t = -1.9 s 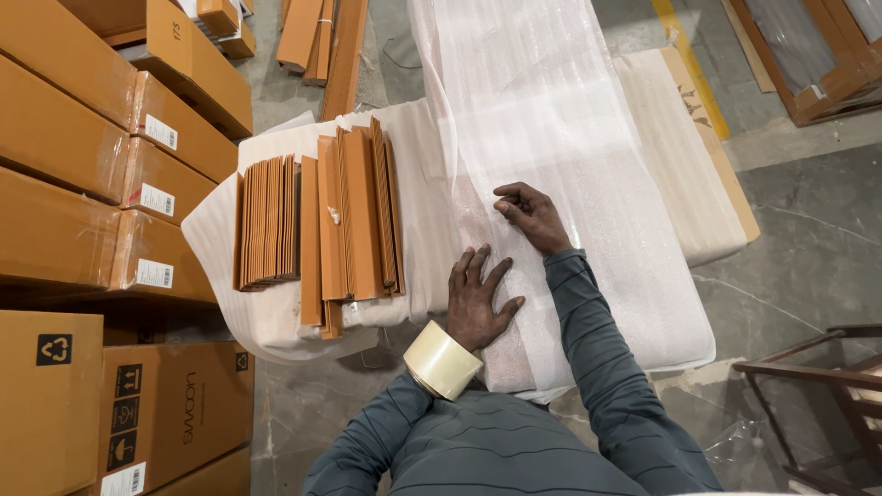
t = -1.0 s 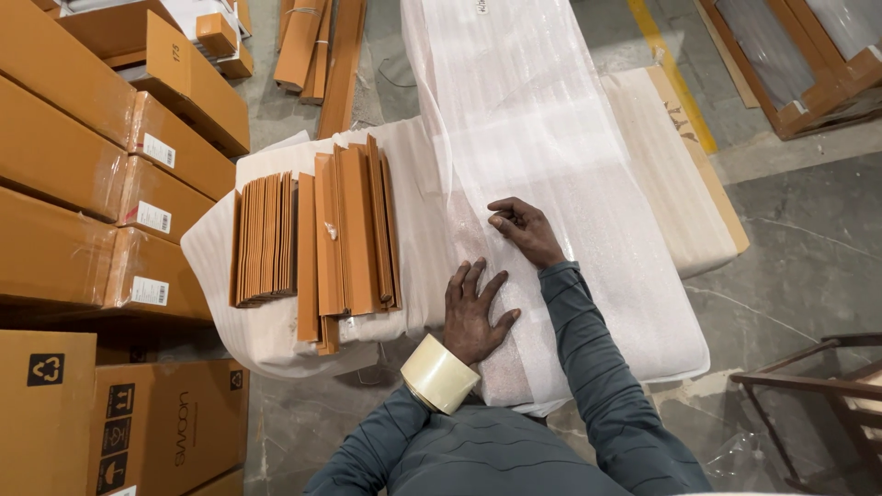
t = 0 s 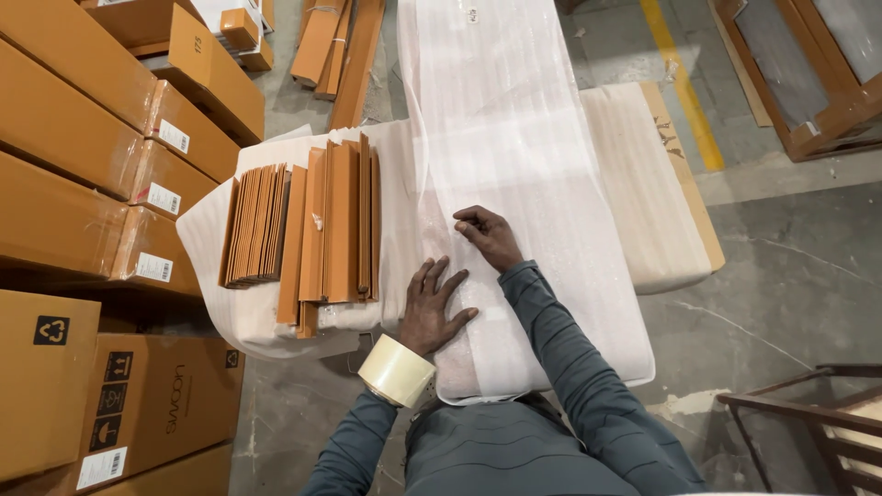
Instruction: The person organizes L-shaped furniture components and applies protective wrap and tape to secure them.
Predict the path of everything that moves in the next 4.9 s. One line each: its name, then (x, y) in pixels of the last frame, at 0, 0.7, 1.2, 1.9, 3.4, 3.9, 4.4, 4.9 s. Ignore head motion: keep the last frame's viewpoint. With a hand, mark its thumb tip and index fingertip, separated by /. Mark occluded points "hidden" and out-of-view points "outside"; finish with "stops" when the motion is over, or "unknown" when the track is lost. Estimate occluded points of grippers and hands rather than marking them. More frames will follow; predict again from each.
left hand: (476, 312)/(463, 272) (507, 244)/(492, 222) (503, 142)/(509, 141) stops
right hand: (457, 225)/(454, 218) (502, 156)/(495, 152) (524, 145)/(510, 143) stops

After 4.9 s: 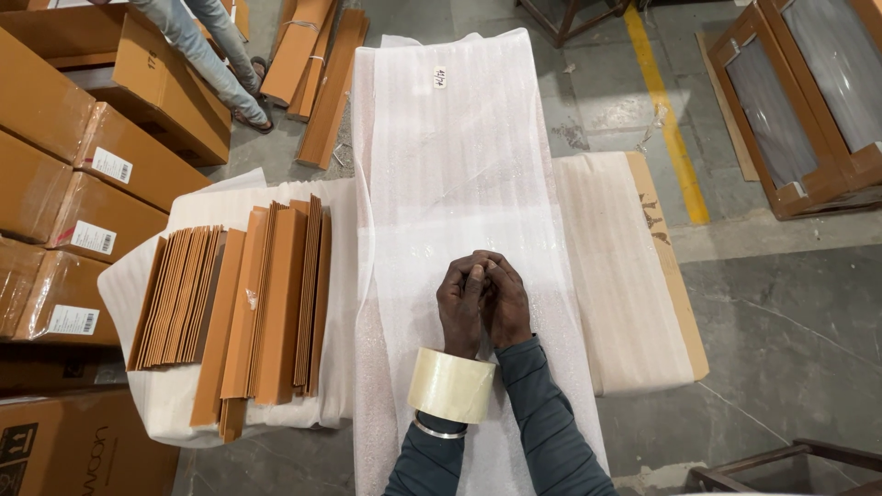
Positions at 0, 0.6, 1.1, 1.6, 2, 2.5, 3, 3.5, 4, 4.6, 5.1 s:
stack of white and brown L-shaped corner protectors: hidden hidden hidden hidden hidden hidden hidden hidden (371, 91) (441, 169) (452, 203)
left hand: (478, 269)/(487, 265) (479, 269)/(488, 265) (478, 268)/(487, 264) (478, 268)/(486, 264) (478, 268)/(487, 264) (476, 268)/(485, 264) (475, 263)/(480, 261) (473, 260)/(478, 256) (459, 239)/(462, 230) (395, 265)/(372, 239) (430, 283)/(396, 240)
right hand: (493, 262)/(477, 254) (495, 261)/(478, 253) (493, 261)/(477, 252) (493, 261)/(477, 252) (494, 261)/(477, 252) (491, 261)/(475, 253) (489, 258)/(470, 251) (488, 255)/(470, 248) (488, 233)/(474, 223) (529, 173)/(519, 144) (527, 196)/(500, 177)

